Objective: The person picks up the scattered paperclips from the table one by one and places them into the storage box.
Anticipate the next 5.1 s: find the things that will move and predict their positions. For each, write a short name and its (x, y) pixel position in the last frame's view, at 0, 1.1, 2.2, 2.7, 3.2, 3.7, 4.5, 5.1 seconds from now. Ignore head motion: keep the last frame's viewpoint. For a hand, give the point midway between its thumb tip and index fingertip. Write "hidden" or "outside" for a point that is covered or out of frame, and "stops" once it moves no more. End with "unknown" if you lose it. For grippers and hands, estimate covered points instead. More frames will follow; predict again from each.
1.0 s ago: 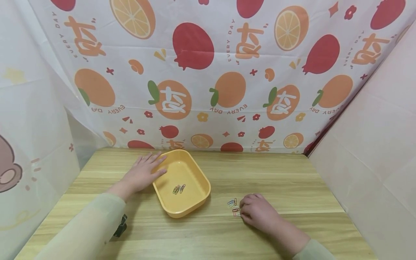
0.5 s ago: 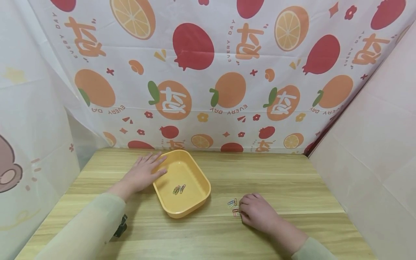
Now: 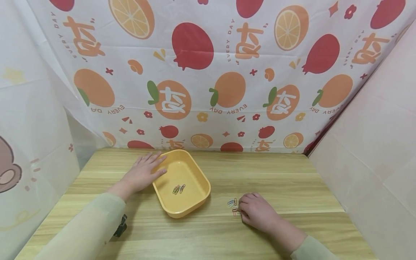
greenish paperclip: hidden hidden (238, 205) (233, 196) (225, 185) (215, 178) (188, 173) (178, 184)
right hand: (231, 212) (230, 213) (229, 206) (225, 198) (215, 186) (205, 178) (177, 174) (168, 186)

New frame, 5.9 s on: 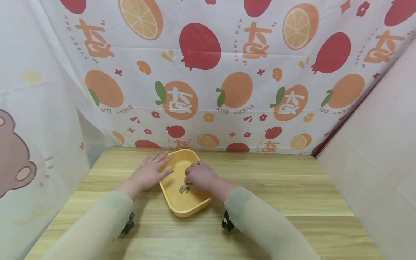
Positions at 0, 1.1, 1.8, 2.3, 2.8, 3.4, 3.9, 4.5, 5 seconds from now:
right hand: (175, 187) (192, 176) (216, 188) (230, 203) (233, 209) (233, 208) (233, 208) (234, 204) (232, 197)

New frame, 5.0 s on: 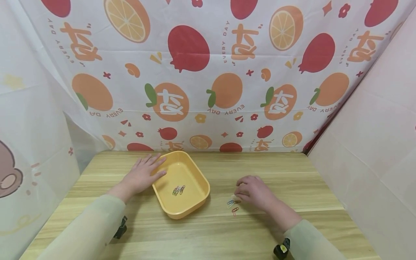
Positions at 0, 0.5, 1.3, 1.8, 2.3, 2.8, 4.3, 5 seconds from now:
white paperclip: (233, 196) (227, 190) (198, 179) (183, 181) (180, 189) (180, 190) hidden hidden
right hand: (225, 197) (219, 191) (190, 180) (174, 182) (170, 190) (169, 192) (178, 185) (203, 190)

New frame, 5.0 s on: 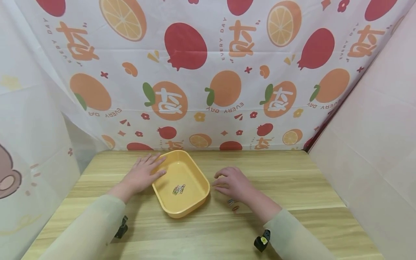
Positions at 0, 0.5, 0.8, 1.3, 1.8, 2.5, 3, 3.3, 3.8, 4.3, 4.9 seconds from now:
red paperclip: (235, 208) (235, 208) (235, 208) (235, 208) (234, 209) (235, 208) (235, 206) (235, 203) (234, 198) (230, 188) (220, 182)
right hand: (203, 189) (220, 199) (225, 207) (225, 211) (225, 211) (225, 210) (226, 207) (226, 204) (225, 198) (220, 189) (210, 183)

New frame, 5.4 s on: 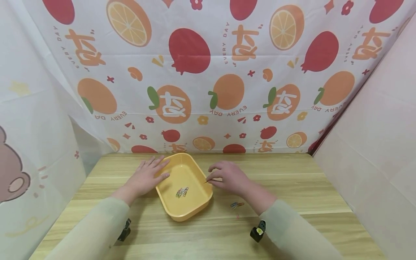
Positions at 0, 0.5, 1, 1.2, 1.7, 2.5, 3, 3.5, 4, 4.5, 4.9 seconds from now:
red paperclip: (206, 182) (189, 184) (181, 190) (181, 190) (181, 191) hidden hidden hidden hidden hidden hidden
right hand: (197, 183) (180, 184) (171, 190) (170, 191) (170, 192) (171, 188) (176, 186) (191, 187) (212, 192) (222, 200) (224, 208)

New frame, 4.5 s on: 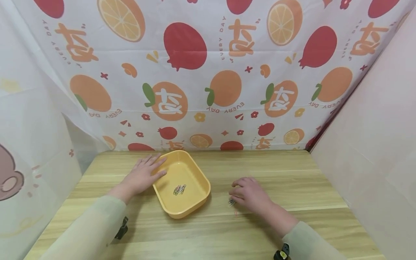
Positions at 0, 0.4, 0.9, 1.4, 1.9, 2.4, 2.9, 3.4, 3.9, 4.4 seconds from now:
pale paperclip: (231, 200) (231, 200) (232, 201) (232, 201) (232, 200) (228, 192) (218, 183) (197, 176) (184, 183) (177, 190)
right hand: (219, 198) (222, 206) (222, 206) (222, 206) (223, 204) (220, 192) (209, 184) (188, 177) (175, 183) (168, 191)

